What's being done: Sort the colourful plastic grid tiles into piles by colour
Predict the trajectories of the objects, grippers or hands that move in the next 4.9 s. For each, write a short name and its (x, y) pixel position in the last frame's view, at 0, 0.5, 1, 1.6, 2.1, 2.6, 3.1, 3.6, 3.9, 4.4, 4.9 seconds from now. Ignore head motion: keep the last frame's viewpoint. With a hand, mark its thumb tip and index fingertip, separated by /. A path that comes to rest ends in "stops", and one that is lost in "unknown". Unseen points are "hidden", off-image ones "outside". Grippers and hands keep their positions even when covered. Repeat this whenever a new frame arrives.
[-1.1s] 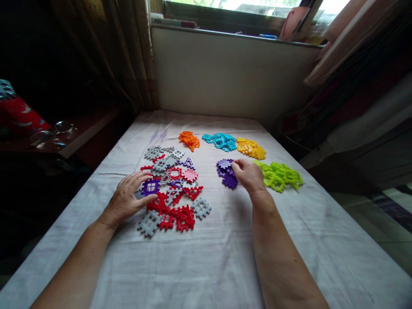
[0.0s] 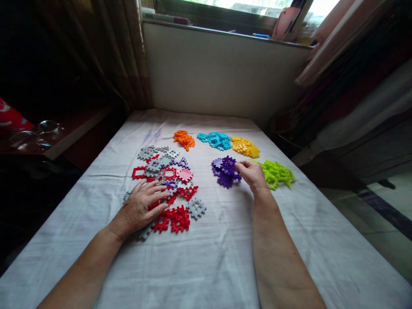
small purple tile: (169, 185) (169, 185) (169, 185) (163, 187) (161, 189) (221, 169) hidden hidden hidden hidden hidden
purple triangle tile: (182, 163) (182, 163) (182, 163) (182, 163) (182, 163) (182, 163) (182, 163) (181, 162) (183, 162) (215, 160) hidden
left hand: (165, 206)/(169, 196) (154, 197)/(151, 200) (158, 201)/(159, 193) (158, 201)/(160, 191) (158, 201)/(160, 193) (158, 200)/(160, 192) (154, 194)/(154, 193) (149, 189)/(149, 191) stops

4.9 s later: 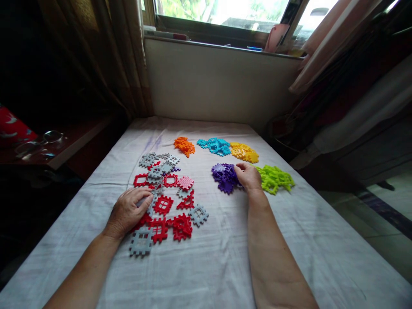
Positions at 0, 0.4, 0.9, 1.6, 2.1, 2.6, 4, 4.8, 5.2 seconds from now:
purple grid tile: (174, 169) (174, 169) (173, 169) (230, 171) hidden hidden hidden hidden hidden
left hand: (152, 197)/(152, 198) (151, 196)/(152, 198) (151, 196)/(151, 198) (151, 196)/(151, 197) (151, 196)/(151, 197) (148, 193)/(148, 180) (151, 196)/(152, 190) (150, 194)/(151, 187) (148, 192)/(149, 185)
right hand: (235, 167)/(234, 168) (189, 170)/(188, 167) (175, 171)/(177, 168) (233, 170)/(235, 170) (182, 173)/(182, 168) (161, 185)/(162, 173) (228, 163)/(227, 160) (213, 176)/(215, 166) (174, 239)/(172, 204)

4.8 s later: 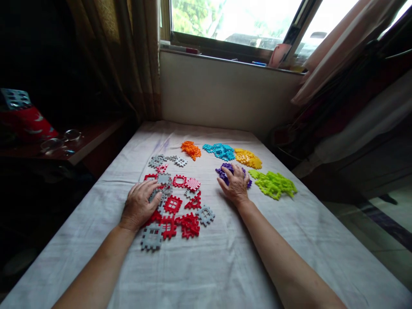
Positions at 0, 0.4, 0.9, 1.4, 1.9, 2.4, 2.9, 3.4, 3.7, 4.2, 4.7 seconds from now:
red solid square tile: (192, 184) (192, 184) (194, 177) (199, 174) (196, 175) (186, 176) (189, 175) (202, 171) stops
red square frame tile: (180, 181) (180, 181) (180, 181) (180, 181) (180, 181) (180, 181) (180, 181) (180, 181) (182, 164) (193, 161) (203, 167)
grey window tile: (152, 238) (152, 238) (154, 209) (153, 204) stops
grey arched window tile: (205, 215) (202, 214) (197, 212) (192, 210) stops
left hand: (160, 192)/(161, 186) (159, 190)/(159, 184) (164, 213)/(160, 192) (143, 176)/(142, 171) (136, 167)/(138, 168) (137, 167)/(139, 170) (138, 168)/(140, 172) stops
right hand: (219, 178)/(221, 169) (181, 236)/(180, 203) (190, 189)/(191, 180) (194, 193)/(188, 191) (197, 180)/(196, 173) (192, 177)/(192, 171) (191, 179)/(192, 172) (203, 173)/(204, 169) (187, 176)/(184, 171) (194, 172)/(193, 171) (203, 172)/(203, 171)

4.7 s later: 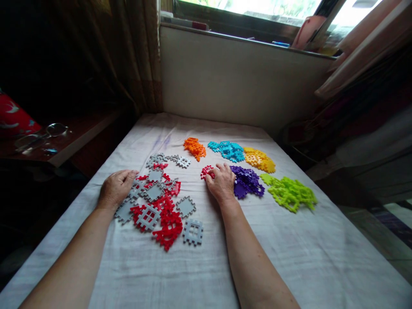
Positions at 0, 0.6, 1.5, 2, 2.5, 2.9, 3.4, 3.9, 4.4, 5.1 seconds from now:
grey solid square tile: (185, 206) (185, 206) (185, 206) (185, 206) (194, 201) (201, 197) stops
right hand: (208, 175)/(207, 174) (171, 196)/(178, 184) (205, 173)/(213, 169) (185, 198)/(186, 182) (164, 220)/(163, 196) (190, 171)/(190, 172) (213, 171)/(210, 169) (215, 169)/(211, 168) (184, 195)/(183, 183) (213, 177)/(209, 164)

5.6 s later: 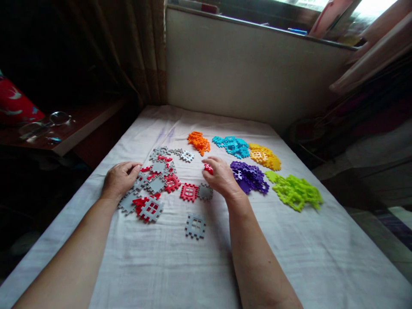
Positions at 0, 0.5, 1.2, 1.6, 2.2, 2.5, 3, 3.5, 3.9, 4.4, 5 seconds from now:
red square frame tile: hidden hidden hidden hidden hidden hidden hidden (154, 177) (153, 178) (170, 169) (216, 166)
red arched window tile: (189, 192) (184, 186) (198, 176) (206, 170) hidden hidden hidden hidden hidden hidden hidden
red grid tile: (172, 183) (172, 183) (172, 183) (170, 185) (214, 168) (215, 168) hidden hidden hidden hidden hidden
grey window tile: (151, 209) (151, 209) (151, 209) (151, 209) (151, 209) (151, 209) (150, 211) (137, 240) stops
grey triangle tile: hidden hidden hidden hidden hidden (169, 170) (173, 172) (180, 183) (181, 184) (182, 185) (184, 187)
left hand: (138, 167)/(140, 168) (139, 166)/(140, 168) (139, 166)/(141, 168) (139, 166)/(141, 168) (139, 166)/(141, 168) (139, 167)/(141, 167) (167, 178)/(165, 165) (154, 176)/(140, 189) (153, 179)/(154, 175) (167, 165)/(167, 162) (142, 177)/(136, 173)
right hand: (204, 172)/(200, 162) (183, 190)/(181, 182) (189, 174)/(188, 170) (171, 192)/(170, 183) (210, 166)/(211, 164) (214, 166)/(214, 164) (186, 174)/(183, 171) (176, 188)/(174, 182) (177, 184)/(177, 187) (175, 173)/(171, 172) (223, 164)/(219, 160)

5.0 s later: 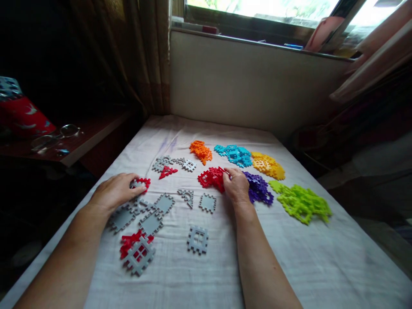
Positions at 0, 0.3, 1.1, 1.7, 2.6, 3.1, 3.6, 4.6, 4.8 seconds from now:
red triangle tile: (167, 172) (167, 172) (167, 172) (169, 170) (169, 177) (183, 179) (210, 162) hidden hidden
red grid tile: (141, 183) (146, 183) (213, 163) (223, 172) (224, 170) (224, 170) hidden hidden hidden
grey window tile: (138, 256) (138, 256) (138, 256) (138, 256) (138, 256) (138, 256) (138, 256) (134, 263) (147, 259)
left hand: (145, 186)/(139, 182) (149, 189)/(145, 181) (173, 185)/(172, 169) (170, 186)/(170, 178) (164, 183)/(165, 179) (175, 181)/(176, 174) (157, 172)/(158, 162) (124, 198)/(129, 190) (125, 198)/(130, 190)
right hand: (225, 173)/(221, 169) (230, 171)/(226, 165) (214, 168)/(210, 167) (226, 176)/(222, 171) (203, 175)/(198, 170) (190, 180)/(186, 179) (219, 160)/(215, 162) (135, 263)/(146, 240) (153, 248)/(155, 243)

